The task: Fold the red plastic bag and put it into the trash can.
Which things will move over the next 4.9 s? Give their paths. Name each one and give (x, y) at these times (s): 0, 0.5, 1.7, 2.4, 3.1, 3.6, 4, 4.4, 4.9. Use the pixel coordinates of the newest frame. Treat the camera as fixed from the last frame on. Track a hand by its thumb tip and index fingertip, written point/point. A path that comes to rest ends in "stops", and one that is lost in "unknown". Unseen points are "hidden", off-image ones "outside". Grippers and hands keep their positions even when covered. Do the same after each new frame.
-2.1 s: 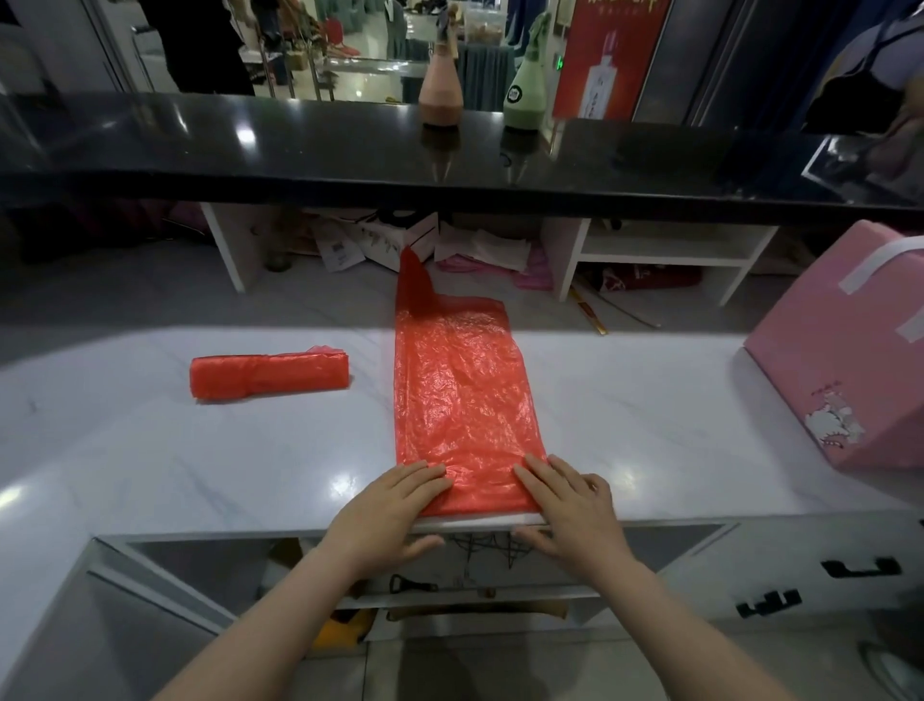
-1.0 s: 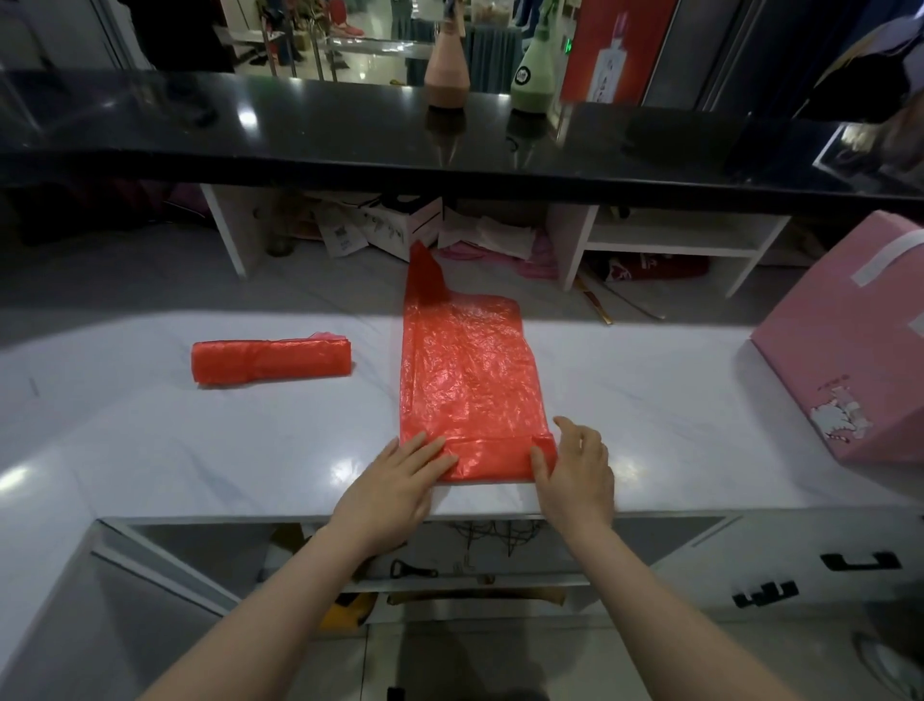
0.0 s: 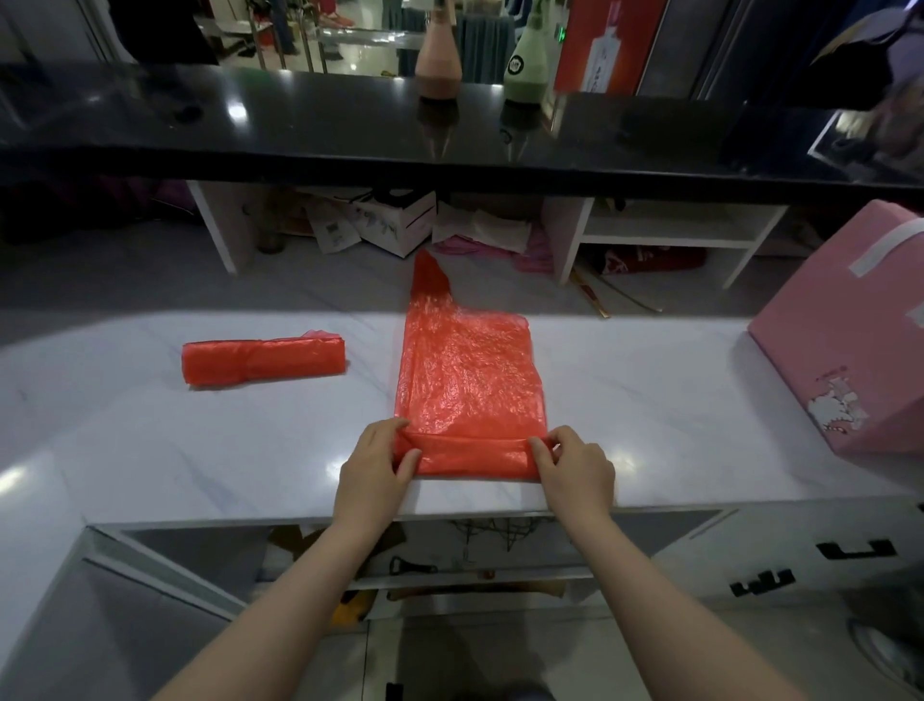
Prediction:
red plastic bag: (469, 393) (466, 390) (476, 412) (475, 418) (478, 421) (474, 434) (471, 432) (473, 429) (478, 449)
left hand: (416, 448)/(408, 419) (413, 468)/(422, 433) (417, 447)/(408, 453) (446, 517)/(451, 454) (420, 458)/(410, 449) (439, 518)/(452, 462) (429, 494)/(438, 470) (427, 441)/(414, 409) (440, 504)/(435, 457)
right hand: (534, 432)/(545, 443) (499, 494)/(495, 435) (537, 452)/(549, 469) (525, 518)/(529, 448) (545, 449)/(563, 438) (539, 538)/(524, 477) (544, 472)/(532, 469) (541, 445)/(552, 425) (542, 525)/(537, 476)

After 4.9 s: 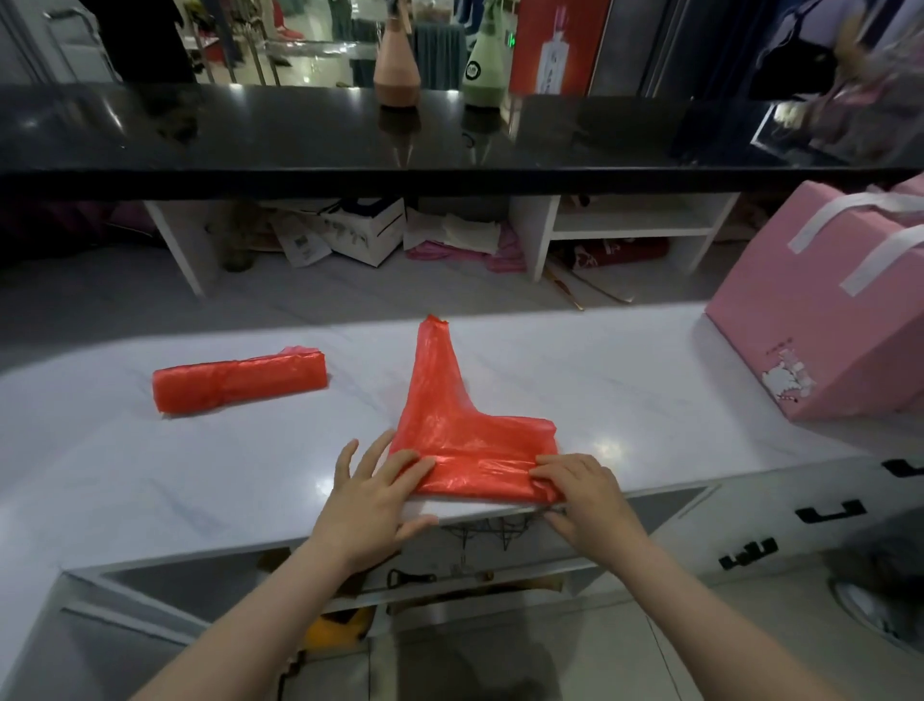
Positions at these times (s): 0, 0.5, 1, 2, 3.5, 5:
red plastic bag: (469, 451) (463, 451) (468, 453) (468, 440) (419, 433) (275, 394)
left hand: (436, 510)/(427, 463) (415, 447)/(401, 434) (425, 476)/(431, 451) (442, 462)/(437, 429) (391, 445)/(405, 412) (230, 402)/(258, 365)
right hand: (538, 520)/(529, 472) (538, 439)/(548, 448) (526, 488)/(524, 452) (518, 447)/(511, 446) (464, 424)/(435, 416) (327, 401)/(303, 366)

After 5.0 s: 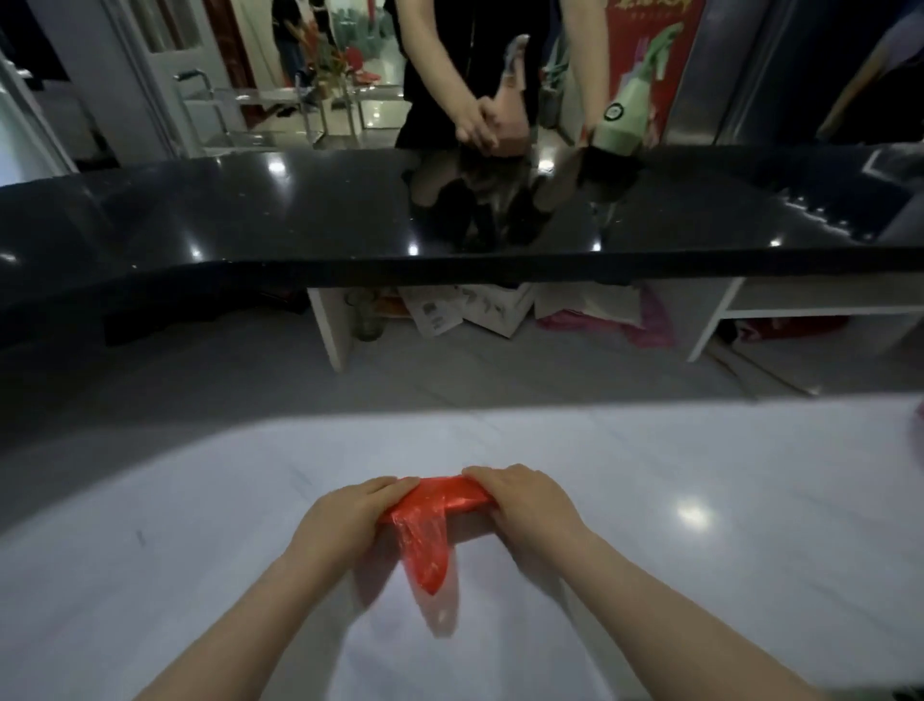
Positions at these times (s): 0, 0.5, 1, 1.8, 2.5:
red plastic bag: (436, 500) (808, 623) outside hidden hidden
left hand: (392, 509)/(420, 466) (692, 605)/(782, 584) outside unknown
right hand: (489, 510)/(463, 466) outside/(902, 621) unknown

